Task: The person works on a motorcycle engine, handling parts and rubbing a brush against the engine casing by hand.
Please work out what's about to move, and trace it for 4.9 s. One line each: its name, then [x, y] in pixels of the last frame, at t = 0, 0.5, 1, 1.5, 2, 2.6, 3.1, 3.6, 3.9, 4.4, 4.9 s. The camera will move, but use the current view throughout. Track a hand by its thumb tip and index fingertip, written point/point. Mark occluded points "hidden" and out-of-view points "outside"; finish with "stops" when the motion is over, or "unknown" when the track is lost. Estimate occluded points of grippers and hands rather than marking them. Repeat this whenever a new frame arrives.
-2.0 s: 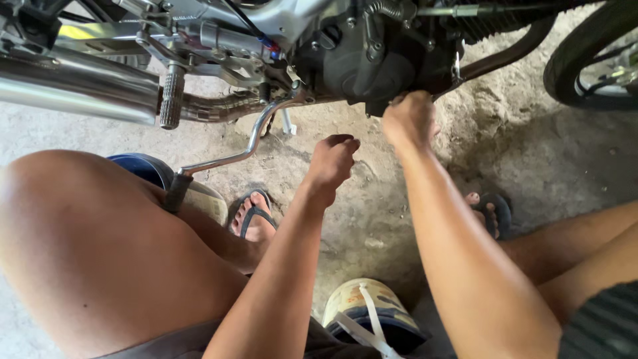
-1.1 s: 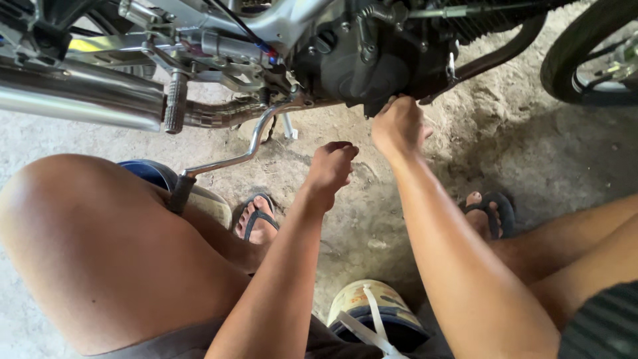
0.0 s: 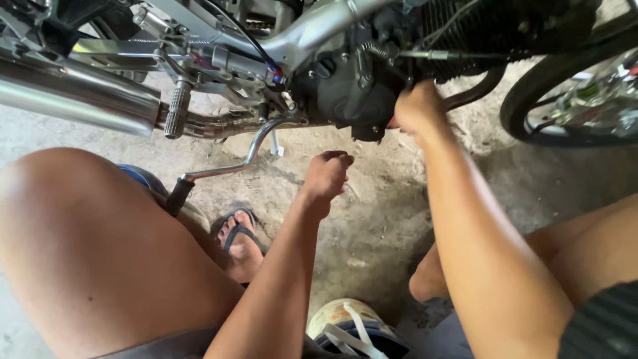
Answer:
red scrub brush: [394, 122] [390, 128] [398, 113] [401, 98] [399, 109] [390, 124] [396, 116] [398, 111] [371, 131] [323, 86] [333, 63]
left hand: [350, 157]/[351, 157] [350, 153]/[352, 153] [349, 150]/[353, 150] [345, 147]/[351, 148] [343, 148]/[350, 149] [343, 152]/[350, 151] [344, 153]/[350, 154] [345, 155]/[351, 155] [358, 129]/[374, 137] [336, 89]/[323, 83] [332, 60]/[329, 64]
right hand: [406, 85]/[406, 96] [399, 103]/[390, 98] [407, 79]/[405, 86] [411, 72]/[408, 87] [412, 86]/[406, 100] [399, 94]/[388, 108] [406, 92]/[401, 98] [411, 95]/[406, 110] [397, 111]/[382, 129] [385, 132]/[375, 147] [409, 127]/[399, 133]

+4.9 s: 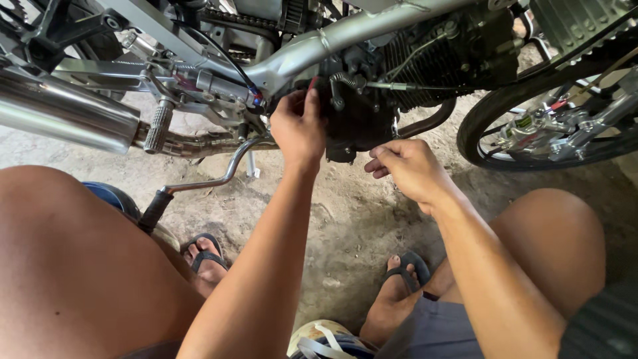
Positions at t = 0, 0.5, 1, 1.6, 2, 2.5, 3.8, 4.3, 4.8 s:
red scrub brush: [313, 93] [307, 104] [308, 126] [235, 189] [235, 189] [233, 156] [292, 177] [430, 135] [428, 108]
left hand: [311, 90]/[308, 93] [299, 114]/[300, 101] [290, 109]/[299, 115] [294, 127]/[299, 138] [262, 195]/[264, 195] [241, 192]/[237, 176] [294, 206]/[291, 211] [331, 161]/[329, 152] [327, 136]/[321, 123]
right hand: [380, 150]/[371, 156] [376, 143]/[366, 148] [329, 127]/[319, 91] [320, 129]/[315, 124] [336, 180]/[331, 178] [339, 198]/[335, 197] [335, 188]/[331, 191] [342, 144]/[339, 142] [336, 138]/[328, 114]

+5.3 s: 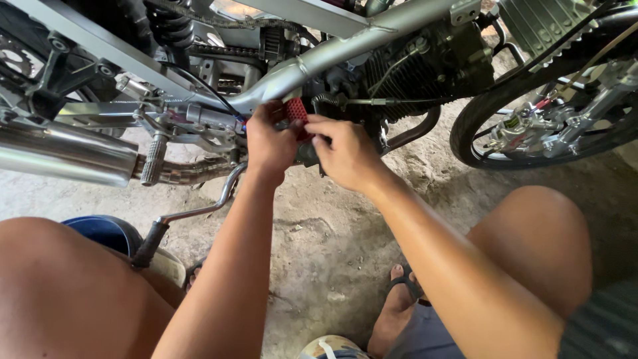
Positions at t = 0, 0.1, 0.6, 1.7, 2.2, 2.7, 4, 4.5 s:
red scrub brush: [297, 115] [299, 113] [312, 106] [323, 102] [315, 94] [318, 91] [312, 93] [306, 103]
left hand: [298, 123]/[286, 104] [298, 119]/[287, 104] [307, 113]/[300, 100] [311, 112]/[304, 110] [307, 105]/[300, 104] [311, 102]/[311, 104] [305, 112]/[303, 108] [305, 120]/[303, 114]
right hand: [316, 142]/[307, 127] [324, 138]/[316, 127] [341, 149]/[333, 143] [347, 162]/[338, 161] [346, 166]/[337, 168] [343, 172]/[332, 170] stops

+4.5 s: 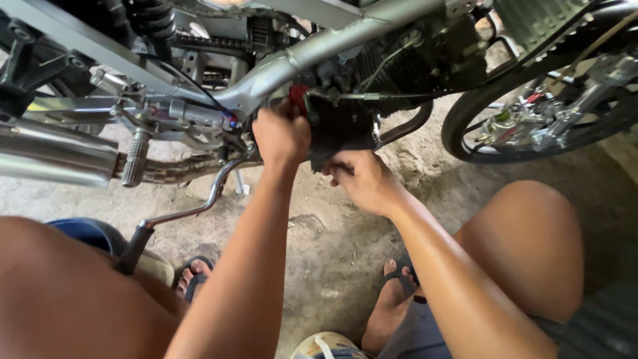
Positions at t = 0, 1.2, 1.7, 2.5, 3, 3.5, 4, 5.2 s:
red scrub brush: [298, 99] [301, 103] [290, 108] [298, 131] [291, 169] [286, 150] [276, 138] [256, 136]
left hand: [296, 115]/[294, 110] [297, 112]/[296, 107] [285, 115]/[284, 113] [291, 133]/[284, 121] [285, 167]/[284, 160] [283, 155]/[290, 158] [284, 144]/[295, 143] [254, 165]/[266, 165]
right hand: [333, 170]/[325, 169] [336, 171]/[328, 168] [336, 174]/[328, 171] [330, 177]/[320, 176] [330, 180]/[323, 175] [322, 177]/[316, 169] [301, 168]/[278, 145] [265, 126]/[258, 134]

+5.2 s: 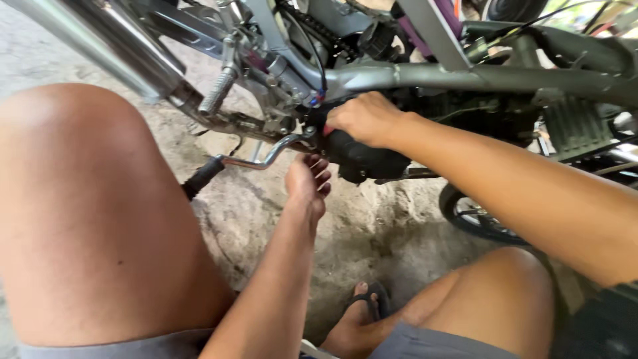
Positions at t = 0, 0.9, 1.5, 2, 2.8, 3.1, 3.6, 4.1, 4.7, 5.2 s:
red scrub brush: [329, 129] [339, 121] [347, 123] [357, 121] [336, 133] [357, 173] [347, 193] [332, 192] [318, 178] [326, 201]
left hand: [305, 153]/[316, 158] [298, 159]/[310, 158] [309, 160]/[321, 160] [312, 161]/[324, 160] [312, 163]/[325, 163] [317, 169]/[328, 169] [337, 177]/[342, 171] [320, 185]/[312, 179] [301, 180]/[305, 179] [302, 193]/[309, 191]
right hand: [343, 124]/[330, 128] [361, 120]/[345, 121] [365, 124]/[353, 121] [384, 125]/[368, 122] [349, 129]/[348, 134] [383, 172]/[362, 170] [343, 200]/[352, 187] [326, 200]/[326, 200] [313, 183]/[312, 197] [324, 207]/[322, 213]

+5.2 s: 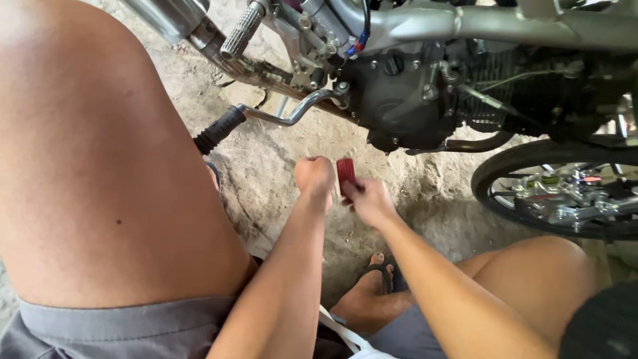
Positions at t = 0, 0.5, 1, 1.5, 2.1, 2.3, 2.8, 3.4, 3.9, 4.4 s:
red scrub brush: [346, 175] [375, 131] [358, 144] [356, 126] [327, 119] [343, 108] [281, 116] [293, 134] [345, 117] [352, 122]
left hand: [321, 164]/[328, 163] [323, 168]/[329, 170] [328, 169]/[333, 173] [336, 159]/[344, 157] [289, 156]/[297, 153] [287, 156]/[295, 150] [266, 155]/[275, 147] [251, 130]/[254, 108] [279, 129]/[280, 121] [288, 132]/[287, 130]
right hand: [343, 181]/[340, 187] [369, 131]/[366, 144] [353, 144]/[345, 162] [355, 137]/[349, 144] [327, 134]/[317, 142] [343, 119]/[330, 129] [306, 123]/[302, 140] [315, 133]/[314, 151] [349, 126]/[335, 131] [354, 130]/[341, 135]

